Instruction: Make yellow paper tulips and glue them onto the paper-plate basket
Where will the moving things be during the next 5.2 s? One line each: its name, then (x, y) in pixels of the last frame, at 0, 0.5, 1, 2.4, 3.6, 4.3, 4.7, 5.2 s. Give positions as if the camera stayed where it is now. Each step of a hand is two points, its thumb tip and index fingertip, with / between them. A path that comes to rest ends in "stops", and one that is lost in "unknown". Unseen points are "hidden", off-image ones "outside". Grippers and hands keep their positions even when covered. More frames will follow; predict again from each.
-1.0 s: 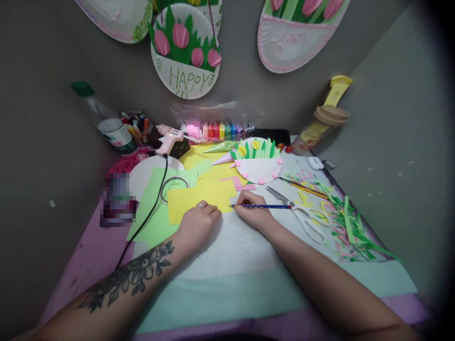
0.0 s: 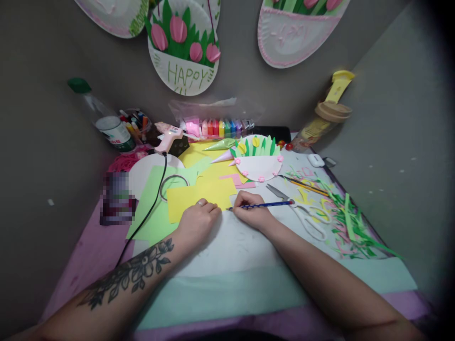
right hand: (237, 208)/(238, 210) (232, 201)/(234, 203) (234, 201)/(236, 203) (237, 203)/(241, 206) (239, 206)/(242, 208) (235, 204)/(240, 206) (230, 201)/(233, 204) (230, 203)/(233, 205)

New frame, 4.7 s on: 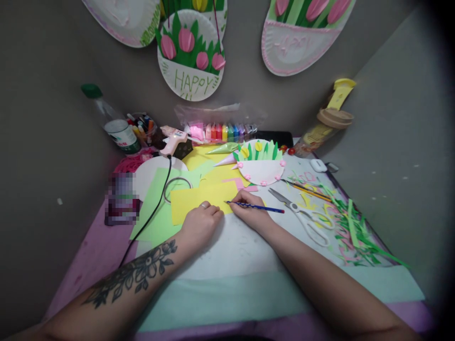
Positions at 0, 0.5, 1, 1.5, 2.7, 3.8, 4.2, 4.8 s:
blue pencil: (255, 207) (256, 207) (255, 207) (255, 205) (256, 233) (268, 204) stops
yellow paper sheet: (203, 198) (203, 198) (203, 198) (203, 198) (213, 200) (214, 212) (212, 216) (212, 216)
left hand: (215, 220)/(220, 215) (216, 220)/(220, 216) (215, 220)/(219, 217) (215, 220)/(219, 217) (211, 189)/(209, 186) (218, 196)/(225, 191) (231, 211)/(232, 201) (230, 211)/(232, 201)
right hand: (233, 204)/(236, 207) (233, 206)/(236, 208) (233, 208)/(236, 210) (234, 210)/(237, 211) (254, 216)/(242, 215) (244, 207)/(243, 208) (245, 211)/(244, 213) (246, 212)/(244, 214)

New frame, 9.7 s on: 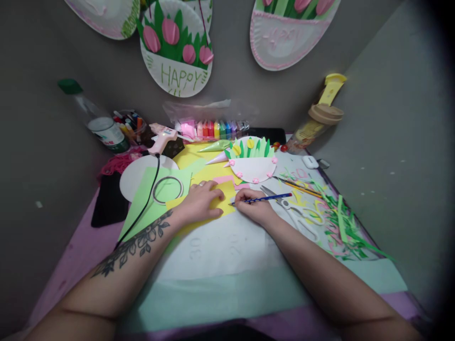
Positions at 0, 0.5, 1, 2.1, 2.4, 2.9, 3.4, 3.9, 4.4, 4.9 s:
blue pencil: (262, 199) (261, 197) (261, 195) (255, 199) (255, 199) (254, 200) (254, 199) (249, 225) (251, 231) (251, 231)
yellow paper sheet: (203, 216) (203, 216) (203, 216) (203, 216) (203, 216) (203, 216) (203, 216) (191, 197) (237, 190) (197, 212)
left hand: (221, 212)/(223, 200) (221, 211)/(223, 200) (221, 211)/(223, 200) (221, 212)/(223, 200) (222, 212)/(223, 200) (222, 212)/(223, 200) (222, 212)/(223, 200) (192, 179)/(203, 182) (230, 223)/(228, 219) (206, 220)/(202, 222)
right hand: (239, 203)/(238, 204) (240, 203)/(238, 204) (240, 204)/(239, 205) (233, 204)/(230, 205) (233, 205)/(230, 206) (232, 206)/(231, 207) (233, 206)/(232, 208) (242, 206)/(231, 207) (251, 198)/(250, 201) (288, 221)/(282, 214)

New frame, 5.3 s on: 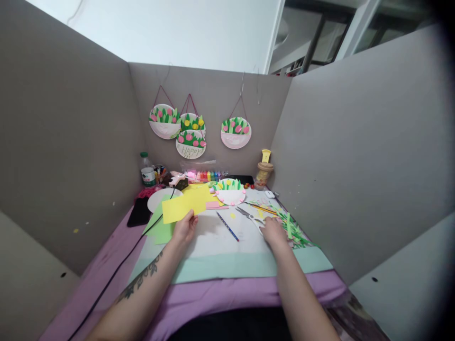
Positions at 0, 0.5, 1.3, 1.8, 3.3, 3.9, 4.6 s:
yellow paper sheet: (185, 206) (192, 201) (183, 200) (175, 201) stops
white-handled scissors: (253, 220) (256, 224) (233, 230) (206, 227) stops
right hand: (263, 228)/(265, 223) (266, 234)/(267, 231) (232, 257)/(230, 246) (207, 248)/(204, 240) stops

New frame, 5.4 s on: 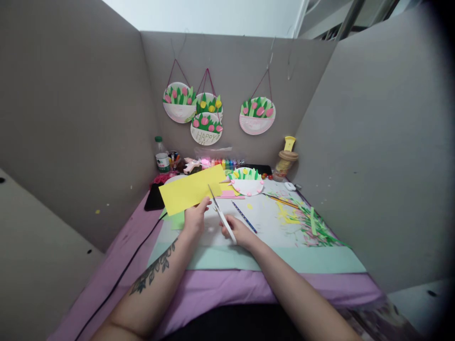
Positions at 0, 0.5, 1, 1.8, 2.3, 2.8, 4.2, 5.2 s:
yellow paper sheet: (193, 189) (178, 181) (201, 186) (201, 189) (202, 187) (203, 186) (207, 196) (200, 198)
white-handled scissors: (221, 214) (231, 217) (234, 221) (232, 221) (233, 221) (231, 220) (229, 197) (242, 201)
left hand: (207, 198)/(205, 199) (189, 191)/(189, 192) (205, 203)/(206, 200) (211, 205)/(209, 194) (212, 204)/(209, 194) (210, 203)/(205, 191) (220, 207)/(215, 201) (225, 192)/(216, 189)
right hand: (222, 234)/(221, 227) (237, 237)/(233, 229) (239, 240)/(236, 233) (237, 241)/(234, 235) (241, 241)/(235, 236) (241, 242)/(235, 236) (222, 207)/(227, 202) (242, 211)/(237, 215)

